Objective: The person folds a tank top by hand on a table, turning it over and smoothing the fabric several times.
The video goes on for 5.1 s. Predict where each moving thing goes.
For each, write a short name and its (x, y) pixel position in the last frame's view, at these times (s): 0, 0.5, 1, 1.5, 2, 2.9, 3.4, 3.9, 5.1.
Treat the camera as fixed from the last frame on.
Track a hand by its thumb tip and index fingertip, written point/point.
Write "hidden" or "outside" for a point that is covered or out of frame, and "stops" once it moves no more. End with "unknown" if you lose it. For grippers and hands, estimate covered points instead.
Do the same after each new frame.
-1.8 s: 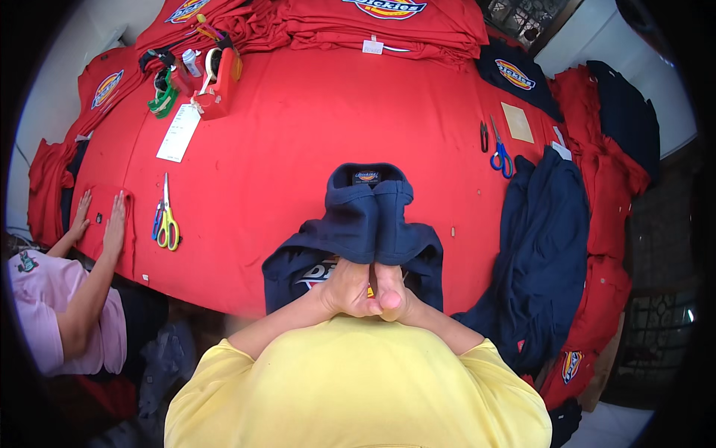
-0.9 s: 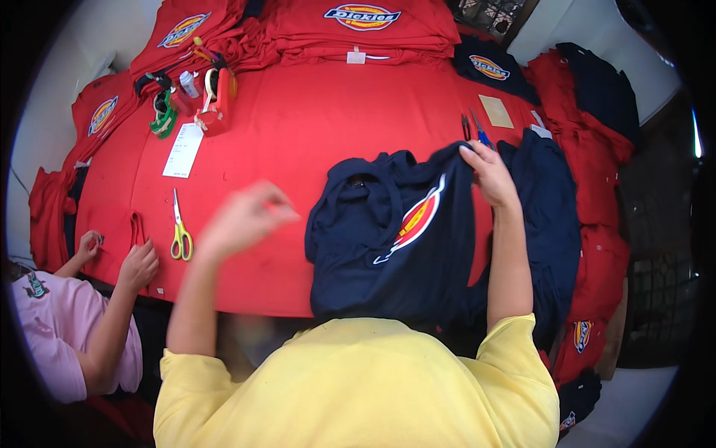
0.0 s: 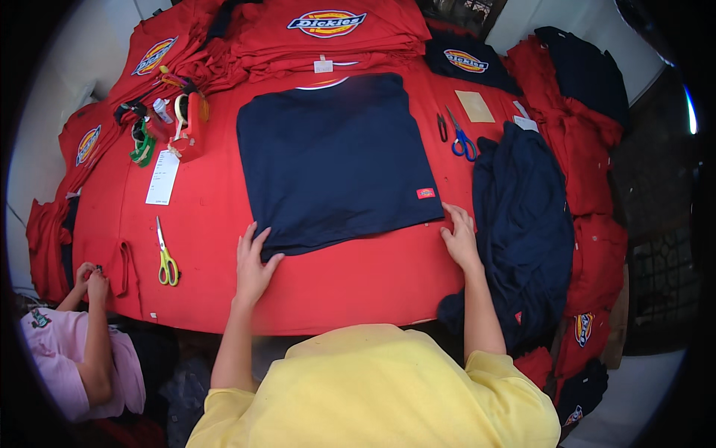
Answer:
navy Dickies tank top: (338, 162) (330, 162) (326, 176) (323, 182) (307, 249) (321, 187) (317, 198) (321, 204) (313, 215)
left hand: (281, 257)/(267, 230) (254, 243)/(243, 241) (251, 252)/(242, 252) (240, 264)/(234, 248) (165, 350)/(172, 346) (262, 244)/(255, 217) (303, 298)/(311, 287) (226, 215)/(249, 217) (265, 284)/(274, 267)
right hand: (442, 229)/(443, 205) (450, 208)/(446, 199) (410, 233)/(414, 217) (435, 230)/(431, 211) (524, 271)/(524, 260) (417, 205)/(416, 192) (451, 265)/(453, 229) (427, 149)/(421, 146) (479, 224)/(475, 225)

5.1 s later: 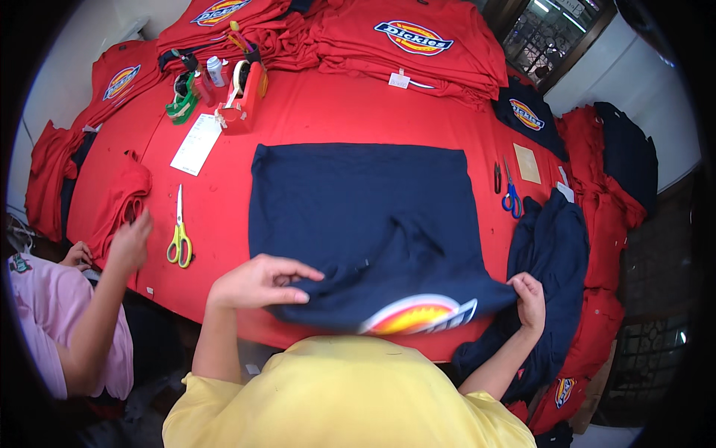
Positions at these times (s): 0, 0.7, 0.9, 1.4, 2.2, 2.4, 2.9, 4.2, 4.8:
navy Dickies tank top: (367, 237) (362, 238) (349, 237) (356, 237) (366, 233) (362, 234) (359, 235) (356, 260) (355, 259)
left hand: (303, 300)/(314, 283) (285, 167)/(280, 148) (249, 169)/(242, 149) (250, 167)/(242, 147) (244, 148)/(237, 151) (243, 146)/(237, 154) (249, 149)/(250, 150) (248, 237)/(251, 217) (249, 215)/(249, 214)
right hand: (513, 282)/(508, 282) (317, 183)/(326, 153) (316, 186)/(325, 156) (356, 187)/(363, 157) (467, 155)/(471, 161) (466, 155)/(471, 160) (472, 162)/(474, 158) (429, 231)/(427, 220) (427, 174)/(432, 176)

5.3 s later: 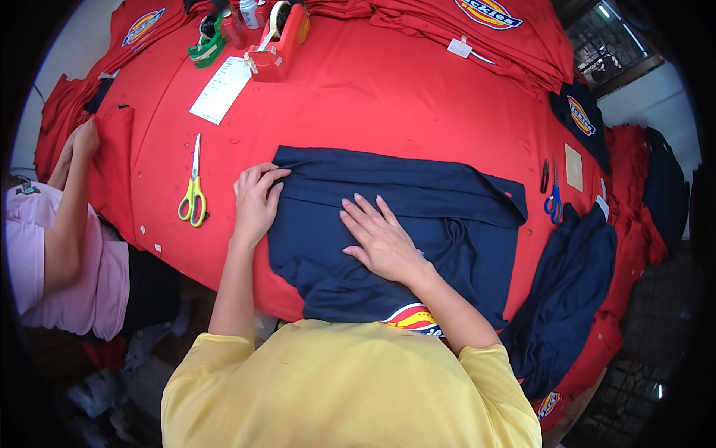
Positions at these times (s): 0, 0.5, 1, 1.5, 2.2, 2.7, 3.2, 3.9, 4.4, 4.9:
navy Dickies tank top: (394, 241) (395, 240) (393, 241) (390, 241) (391, 242) (390, 240) (404, 240) (398, 211) (393, 211) (398, 231)
left hand: (277, 185)/(283, 170) (276, 186)/(280, 169) (279, 184)/(285, 177) (281, 182)/(288, 173) (281, 181)/(287, 173) (281, 181)/(285, 173) (263, 164)/(262, 159) (258, 93)/(262, 87) (261, 91)/(264, 86) (327, 108)/(322, 103)
right hand: (348, 249)/(346, 214) (352, 245)/(349, 214) (332, 230)/(332, 192) (388, 207)/(414, 170) (419, 200)/(446, 175) (505, 219)/(503, 209) (531, 205)/(533, 200) (542, 157)/(538, 153) (549, 162)/(546, 159) (535, 165)/(536, 156)

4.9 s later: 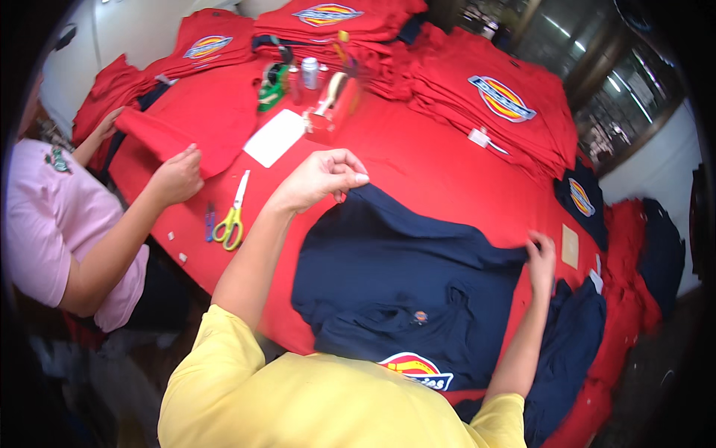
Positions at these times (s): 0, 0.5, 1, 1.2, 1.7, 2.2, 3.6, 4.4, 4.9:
navy Dickies tank top: (403, 291) (399, 298) (397, 301) (397, 299) (515, 126) (443, 290) (500, 329) (580, 197) (580, 197)
left hand: (364, 179)/(360, 175) (425, 240)/(421, 237) (421, 247)/(422, 244) (404, 218)/(403, 218) outside (280, 278)/(295, 257) (449, 144)/(453, 129) (535, 206)/(532, 183) unknown
right hand: (528, 240)/(529, 233) (442, 220)/(435, 234) (434, 224)/(431, 245) (441, 251)/(442, 236) unknown

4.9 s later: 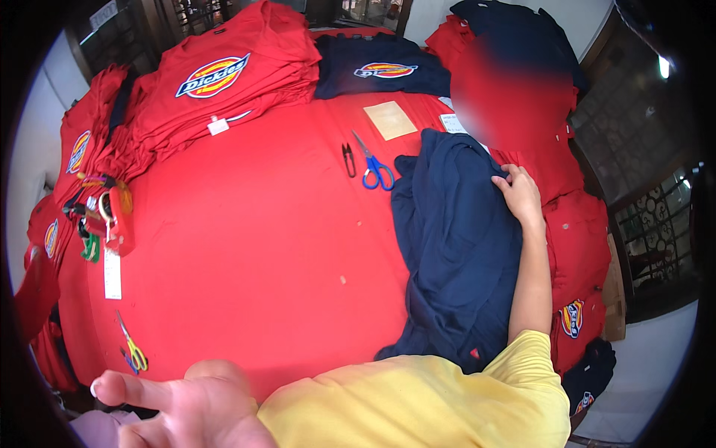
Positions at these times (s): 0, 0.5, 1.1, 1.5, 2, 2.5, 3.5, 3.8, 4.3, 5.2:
navy Dickies tank top: (461, 241) (466, 254) (295, 303) (265, 324) (234, 372) (216, 425) (296, 370) (282, 382) (270, 301) (279, 307)
right hand: (502, 181)/(509, 176) (509, 195)/(518, 192) (246, 327)/(234, 304) (292, 353)/(292, 335) (168, 339)/(166, 333) (270, 419)/(242, 422) (348, 375)/(342, 361) (377, 388)/(361, 358) (296, 205)/(286, 205) (268, 194)/(282, 191)

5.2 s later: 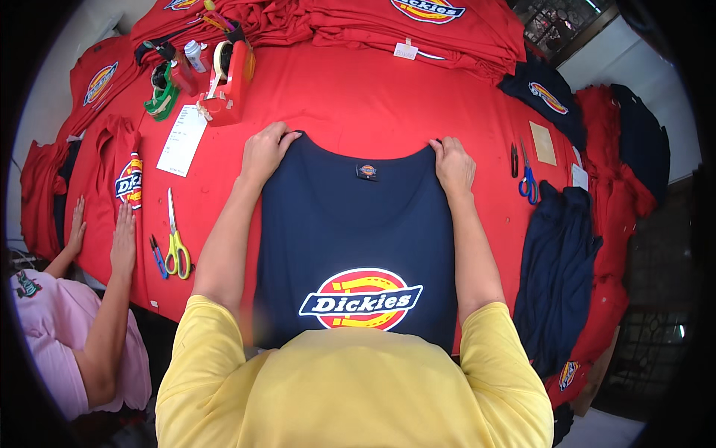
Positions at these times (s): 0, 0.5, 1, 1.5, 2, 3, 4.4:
black thread snips: (514, 160) (514, 160) (514, 160) (511, 143) (346, 144) (336, 162) (347, 134)
left hand: (296, 135)/(283, 134) (314, 174)/(311, 161) (316, 164)/(314, 155) (321, 168)/(325, 153) (320, 146)/(314, 147) unknown
right hand: (430, 143)/(442, 147) (469, 140)/(472, 143) (526, 173)/(528, 170) (511, 149)/(511, 141) (338, 153)/(343, 142) (335, 171)/(340, 157) (358, 135)/(357, 128)

